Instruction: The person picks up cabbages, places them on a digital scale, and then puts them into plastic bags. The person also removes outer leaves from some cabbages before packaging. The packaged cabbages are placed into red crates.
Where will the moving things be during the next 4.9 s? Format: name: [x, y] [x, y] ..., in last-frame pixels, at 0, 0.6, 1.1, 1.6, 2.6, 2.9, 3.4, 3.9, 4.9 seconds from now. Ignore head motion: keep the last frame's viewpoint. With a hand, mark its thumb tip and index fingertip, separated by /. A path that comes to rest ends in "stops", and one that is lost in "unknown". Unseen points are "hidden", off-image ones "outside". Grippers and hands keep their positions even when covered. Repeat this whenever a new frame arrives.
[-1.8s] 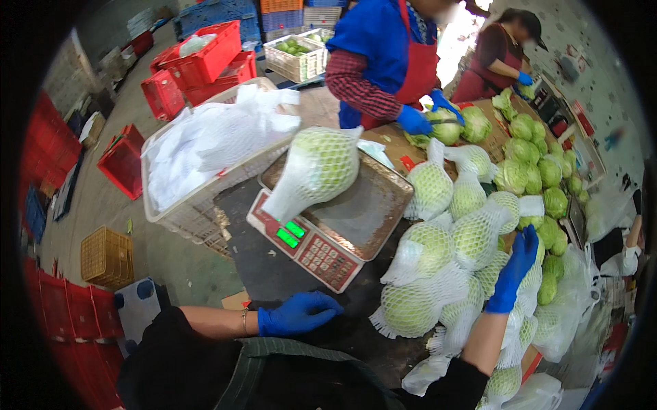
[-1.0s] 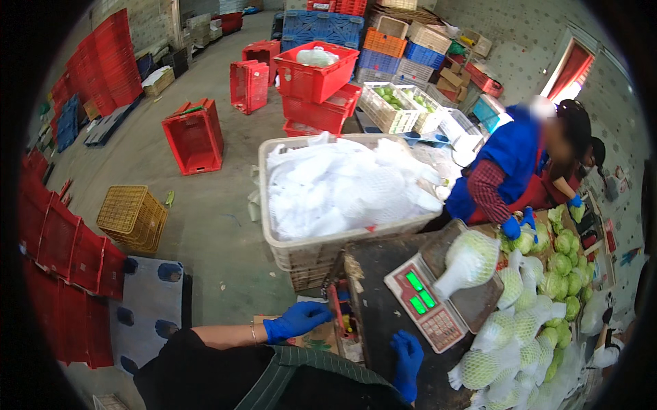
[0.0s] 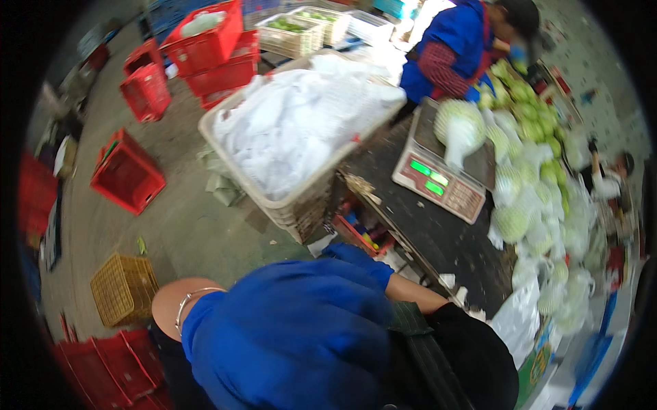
left hand: [370, 403]/[327, 393] [575, 357]/[564, 347] [586, 351]/[587, 335] [579, 315]/[575, 309] [425, 253]/[421, 260] [315, 293]/[322, 299] [191, 297]/[199, 297] [133, 243]/[138, 245] [121, 95]/[123, 96]
right hand: [329, 263]/[327, 254] [437, 288]/[436, 280] [460, 288]/[460, 280] [463, 278]/[459, 275] [442, 271]/[436, 269] [368, 273]/[364, 276] [205, 263]/[208, 262] [136, 189]/[139, 189] [132, 62]/[134, 63]

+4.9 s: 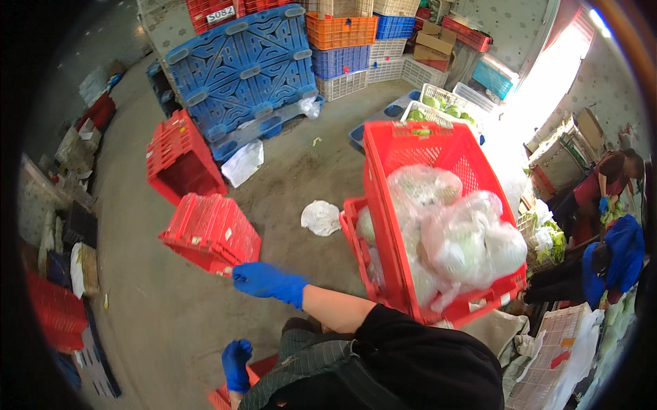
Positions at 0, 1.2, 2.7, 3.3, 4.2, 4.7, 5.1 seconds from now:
large smooth green cabbage: hidden [420, 70] [440, 89] [439, 49] [437, 54] [436, 56] [431, 55]
small round green cabbage: hidden [454, 115] [454, 115] [454, 115] [432, 112] [436, 100] [436, 100]
left hand: [234, 344]/[241, 343] [306, 79]/[308, 83] [402, 63]/[400, 65] [423, 58]/[424, 63] unknown
right hand: [236, 285]/[238, 280] [355, 100]/[356, 104] [434, 110]/[434, 119] [446, 95]/[452, 104] [429, 110]/[431, 121] [454, 116]/[457, 127] [450, 116]/[450, 123]

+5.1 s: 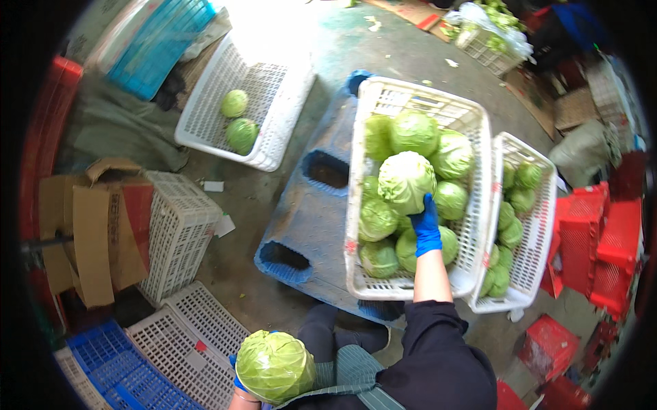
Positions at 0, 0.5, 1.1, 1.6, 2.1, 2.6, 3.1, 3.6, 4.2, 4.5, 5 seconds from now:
large smooth green cabbage: [275, 366] outside outside outside [266, 383] hidden hidden hidden hidden hidden hidden
large leafy green cabbage: [414, 133] [414, 133] [414, 133] [414, 133] [414, 133] [412, 135] [413, 135] [446, 205] [504, 398] outside [553, 404]
pale crinkled cabbage: [407, 181] [476, 278] [428, 323] [440, 244] [386, 171] [386, 171] [386, 171] [386, 171] hidden hidden hidden
left hand: [234, 351]/[263, 339] [257, 359]/[282, 350] [281, 379]/[308, 359] [246, 368]/[274, 354] [236, 340]/[260, 326] unknown
right hand: [429, 194]/[420, 184] [466, 290]/[472, 256] [457, 329]/[431, 313] [450, 246]/[449, 246] [427, 162]/[436, 164] [429, 131]/[428, 148] [434, 140]/[420, 133] [458, 210]/[445, 188] [517, 394]/[522, 379] outside/[532, 402] [551, 401]/[558, 390]

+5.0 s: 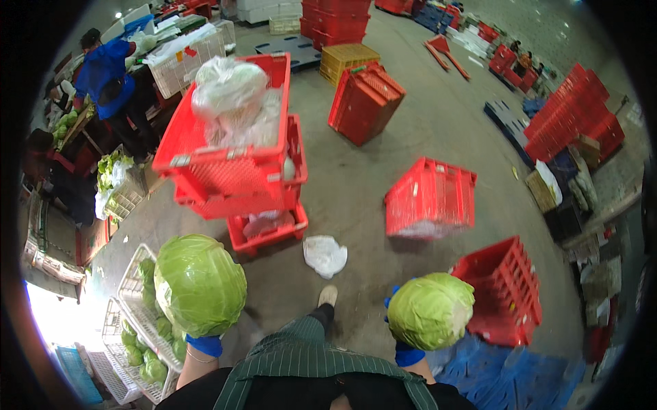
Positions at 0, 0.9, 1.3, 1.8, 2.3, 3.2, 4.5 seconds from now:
large smooth green cabbage: hidden hidden hidden hidden [228, 19] [178, 33] [162, 40]
large leafy green cabbage: [430, 311] [408, 82] [364, 41] [314, 17] [266, 13] [178, 29] [156, 31]
right hand: [431, 303]/[414, 287] [407, 83]/[393, 80] [363, 42]/[352, 42] [312, 19]/[303, 21] [265, 12]/[259, 15] [180, 26]/[178, 29] [165, 37]/[156, 41]

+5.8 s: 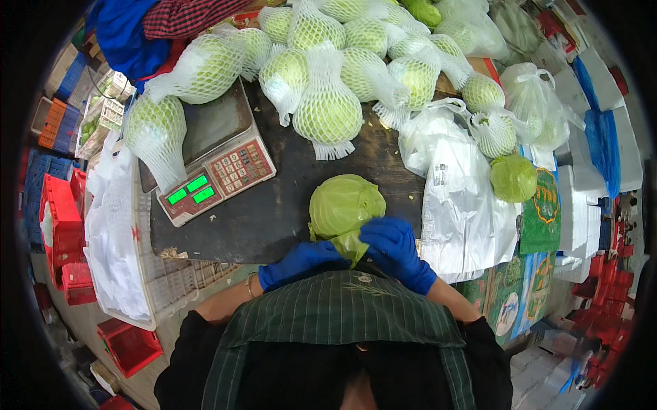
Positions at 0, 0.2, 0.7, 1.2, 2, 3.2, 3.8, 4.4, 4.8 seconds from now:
bunch of outer cabbage leaves: [347, 246] [340, 256] hidden hidden hidden hidden [336, 255] stops
left hand: [335, 261]/[347, 254] [321, 271]/[332, 254] [345, 239]/[334, 189] [345, 238]/[336, 190] [347, 235]/[335, 191] [336, 256]/[335, 244] [358, 231]/[352, 188] [354, 236]/[346, 189] [360, 210]/[355, 168]
right hand: [364, 251]/[362, 236] [381, 275]/[375, 263] [367, 225]/[369, 192] [375, 225]/[379, 210] [375, 217]/[376, 192] [365, 250]/[365, 238] [377, 209]/[381, 191] [383, 212]/[383, 206] [385, 203]/[388, 194]

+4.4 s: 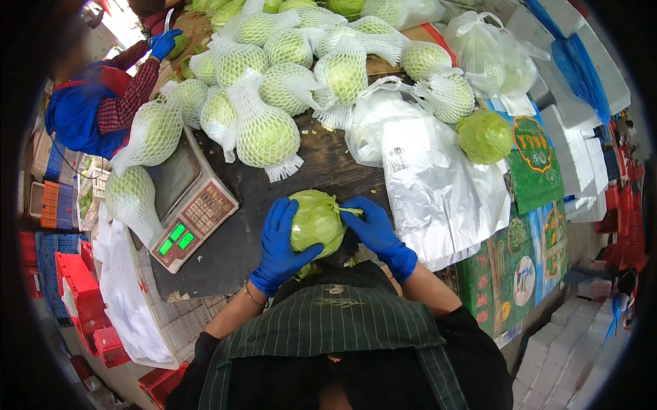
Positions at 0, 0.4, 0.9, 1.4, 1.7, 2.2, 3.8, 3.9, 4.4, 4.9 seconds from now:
large smooth green cabbage: [315, 222] [317, 214] [309, 203] [312, 193] [316, 194] [318, 176] [240, 211] [240, 210] [244, 223] [259, 219]
bunch of outer cabbage leaves: [306, 271] [306, 271] [306, 271] [286, 229] [288, 220] [302, 251] [242, 22] stops
left hand: [318, 247]/[295, 204] [317, 220]/[299, 182] [307, 183]/[305, 166] [313, 166]/[308, 157] [316, 168]/[314, 160] [321, 143]/[313, 152] [251, 208]/[239, 189] [253, 208]/[236, 188] [208, 241]/[228, 209] [243, 229]/[246, 209]
right hand: [343, 215]/[343, 209] [342, 206]/[345, 195] [320, 206]/[323, 188] [314, 219]/[316, 208] [301, 239]/[304, 217] [320, 260]/[321, 251] [249, 201]/[238, 181] [252, 209]/[242, 187] [271, 234]/[275, 219] [289, 202]/[289, 189]

